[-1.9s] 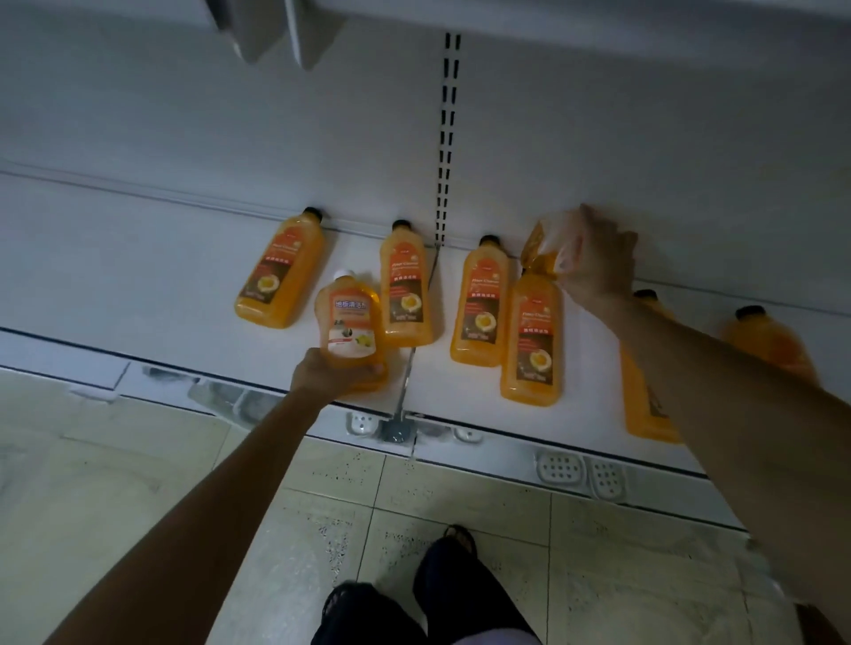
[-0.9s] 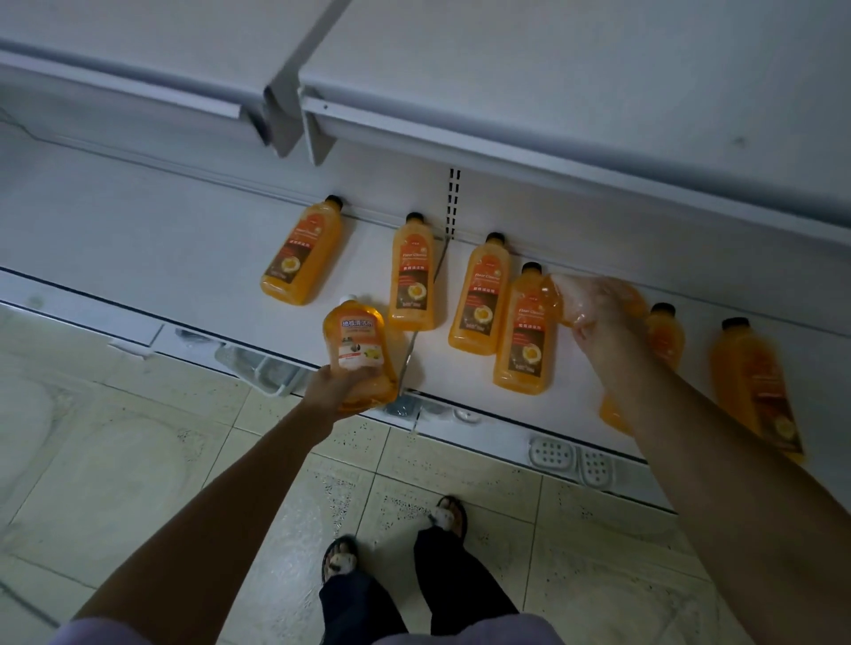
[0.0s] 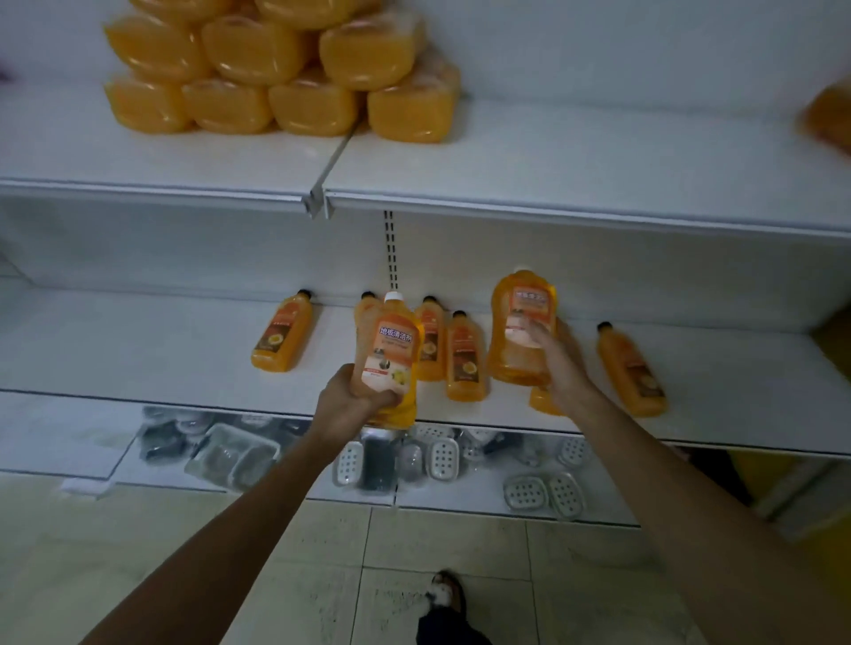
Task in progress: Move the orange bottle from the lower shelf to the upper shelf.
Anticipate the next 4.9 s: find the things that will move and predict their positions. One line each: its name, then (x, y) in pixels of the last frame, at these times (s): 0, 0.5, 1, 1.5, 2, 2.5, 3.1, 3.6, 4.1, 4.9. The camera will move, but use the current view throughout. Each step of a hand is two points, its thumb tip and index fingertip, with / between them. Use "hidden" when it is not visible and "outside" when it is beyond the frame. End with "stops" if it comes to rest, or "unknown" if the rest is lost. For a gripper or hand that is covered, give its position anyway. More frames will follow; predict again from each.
orange cleaner bottle with white cap: (391, 362) (536, 332) outside outside outside outside outside outside hidden hidden
orange cleaner bottle with white cap: (523, 327) (668, 356) outside outside outside outside outside outside hidden hidden
juice bottle with black cap: (556, 372) (556, 372) (556, 372) (556, 372) (556, 372) (556, 372) (556, 372) (556, 372) (556, 372) (558, 393)
left hand: (405, 393)/(377, 370) (544, 393)/(504, 338) outside outside outside outside outside (714, 260)/(702, 241) (578, 418)/(563, 402) (580, 413)/(538, 400)
right hand: (518, 320)/(524, 312) (649, 370)/(675, 341) outside outside outside outside outside outside (690, 387)/(699, 382) (600, 390)/(623, 376)

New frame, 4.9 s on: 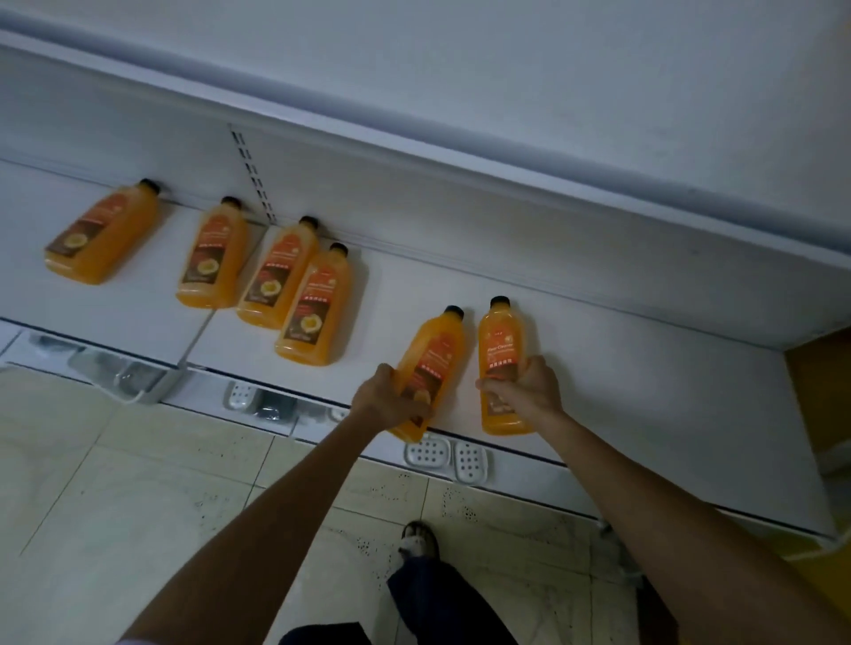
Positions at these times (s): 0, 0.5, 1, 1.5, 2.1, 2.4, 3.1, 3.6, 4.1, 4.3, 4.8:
juice bottle with black cap: (428, 372) (185, 386) outside outside outside outside outside outside stops
juice bottle with black cap: (503, 367) (272, 327) outside outside outside outside outside stops
left hand: (430, 408)/(395, 378) (112, 454)/(83, 379) outside outside outside outside outside outside outside outside (180, 280)/(210, 259)
right hand: (471, 382)/(516, 367) (207, 346)/(286, 278) outside outside outside outside outside outside outside (24, 350)/(98, 363) (251, 316)/(307, 336)

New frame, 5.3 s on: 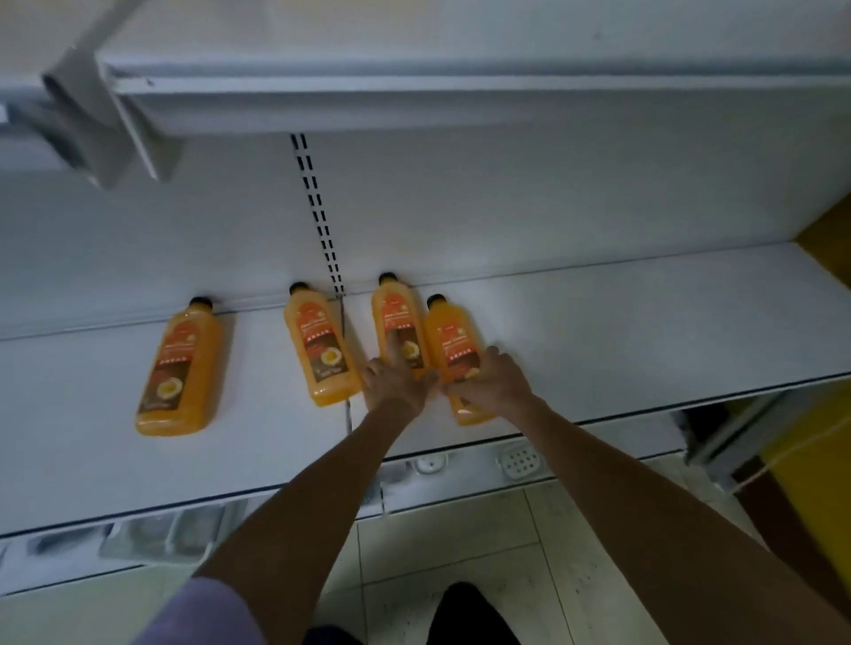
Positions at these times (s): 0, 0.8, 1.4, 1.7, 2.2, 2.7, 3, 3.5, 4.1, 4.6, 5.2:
juice bottle with black cap: (400, 327) (252, 519) outside outside outside outside outside stops
juice bottle with black cap: (457, 359) (387, 450) outside outside outside outside stops
juice bottle with black cap: (179, 370) (179, 370) (179, 370) (179, 370) (179, 370) (179, 370) (179, 370) (179, 370) (187, 378) outside outside
juice bottle with black cap: (320, 346) (320, 346) (320, 346) (320, 346) (320, 346) (320, 346) (320, 346) (320, 346) (315, 346) (84, 398) outside
left hand: (440, 369)/(388, 327) (276, 629)/(249, 543) outside outside outside outside outside (98, 401)/(108, 377) (213, 399)/(155, 391) outside outside
right hand: (434, 384)/(481, 357) (349, 484)/(391, 421) outside outside outside outside outside (238, 396)/(278, 374) (288, 372)/(354, 337) (39, 444)/(105, 394) outside

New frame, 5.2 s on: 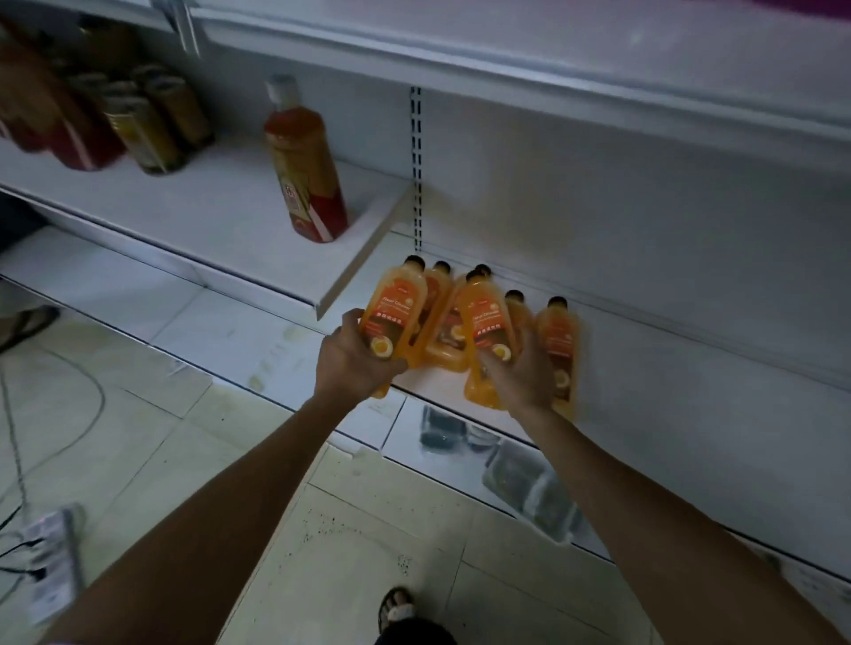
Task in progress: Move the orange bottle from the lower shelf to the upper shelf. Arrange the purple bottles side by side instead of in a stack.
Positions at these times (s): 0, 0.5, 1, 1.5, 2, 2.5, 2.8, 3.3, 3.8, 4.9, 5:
juice bottle with black cap: (391, 319) (437, 305) (438, 292) stops
juice bottle with black cap: (488, 335) (497, 305) stops
left hand: (409, 361)/(367, 318) (461, 332)/(415, 287) (635, 383)/(597, 338) unknown
right hand: (473, 344)/(511, 316) (531, 323)/(545, 331) (710, 371)/(736, 324) unknown

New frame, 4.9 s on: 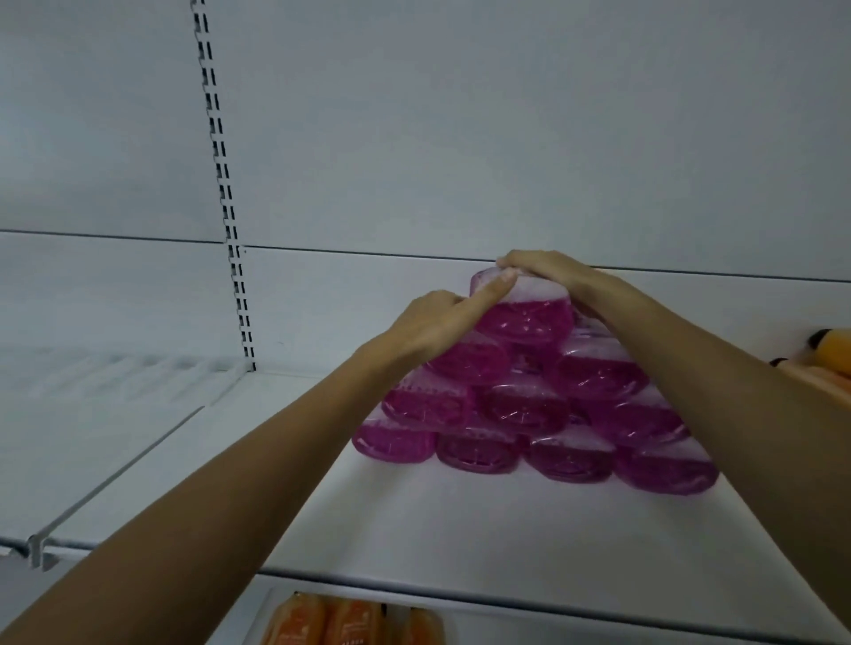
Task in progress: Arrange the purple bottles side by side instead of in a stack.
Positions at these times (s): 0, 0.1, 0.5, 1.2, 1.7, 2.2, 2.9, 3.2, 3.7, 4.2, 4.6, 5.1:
purple cleaner bottle: (521, 305) (509, 284) (298, 257) (221, 328) (235, 328) stops
purple cleaner bottle: (468, 356) (468, 356) (468, 356) (468, 356) (468, 356) (468, 356) (473, 338) (390, 291) (254, 361) (238, 340) stops
purple cleaner bottle: (428, 400) (428, 400) (428, 400) (428, 400) (428, 400) (428, 400) (428, 400) (428, 400) (428, 400) (428, 400) (428, 400) (433, 383)
left hand: (518, 269)/(494, 321) (504, 253)/(492, 297) (309, 313)/(308, 246) (235, 432)/(225, 418) (235, 432)/(233, 416) (328, 356)/(330, 333) (460, 346)/(451, 330) (352, 332)/(349, 264) (230, 459)/(229, 447) (228, 456)/(234, 437) (287, 424)/(291, 398) (414, 370)/(431, 385)
right hand: (492, 260)/(496, 285) (484, 227)/(493, 248) (289, 213)/(319, 149) (228, 332)/(234, 260) (248, 327)/(252, 255) (315, 252)/(357, 224) (437, 292)/(468, 309) (365, 243)/(392, 218) (219, 366)/(251, 285) (200, 341)/(233, 267) (277, 298)/(316, 245) (414, 328)/(445, 345)

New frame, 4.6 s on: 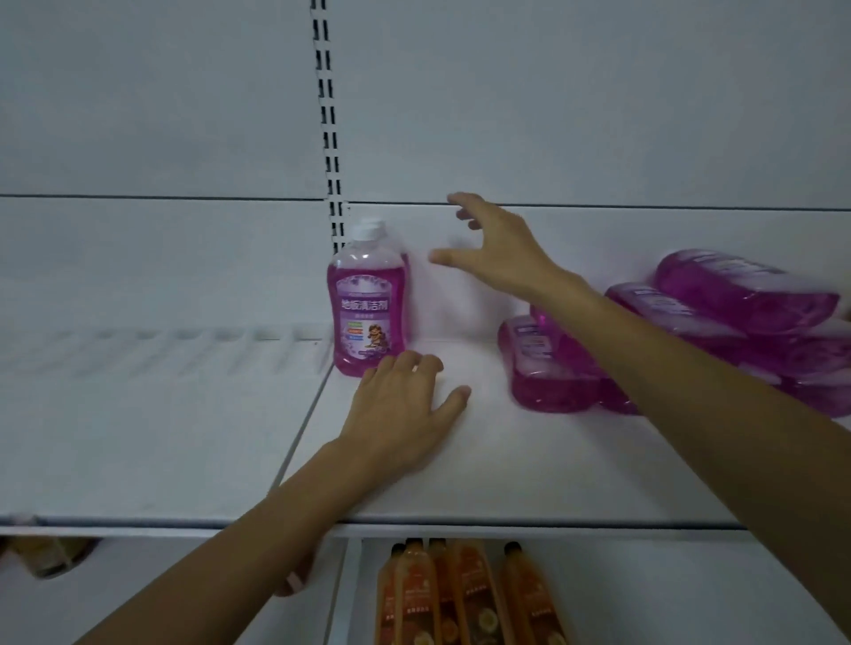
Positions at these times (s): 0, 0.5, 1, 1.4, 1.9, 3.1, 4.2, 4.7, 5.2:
purple cleaner bottle: (565, 338) (598, 330) (578, 276) (472, 334) (446, 300) (476, 277) stops
purple cleaner bottle: (545, 370) (545, 370) (545, 370) (545, 370) (545, 370) (549, 368) (483, 324) (447, 307) (447, 304)
left hand: (467, 382)/(445, 358) (632, 313)/(599, 333) (577, 315)/(525, 249) (478, 378)/(425, 300) (460, 414)/(440, 386) (566, 369)/(519, 383) (475, 419)/(438, 403) (473, 420)/(435, 408) (550, 368)/(528, 335)
right hand: (425, 253)/(448, 195) (541, 280)/(560, 297) (520, 205)/(540, 177) (455, 314)/(455, 230) (451, 299)/(451, 226) (511, 319)/(521, 323) (476, 331)/(481, 231) (441, 317)/(446, 226) (524, 283)/(542, 214)

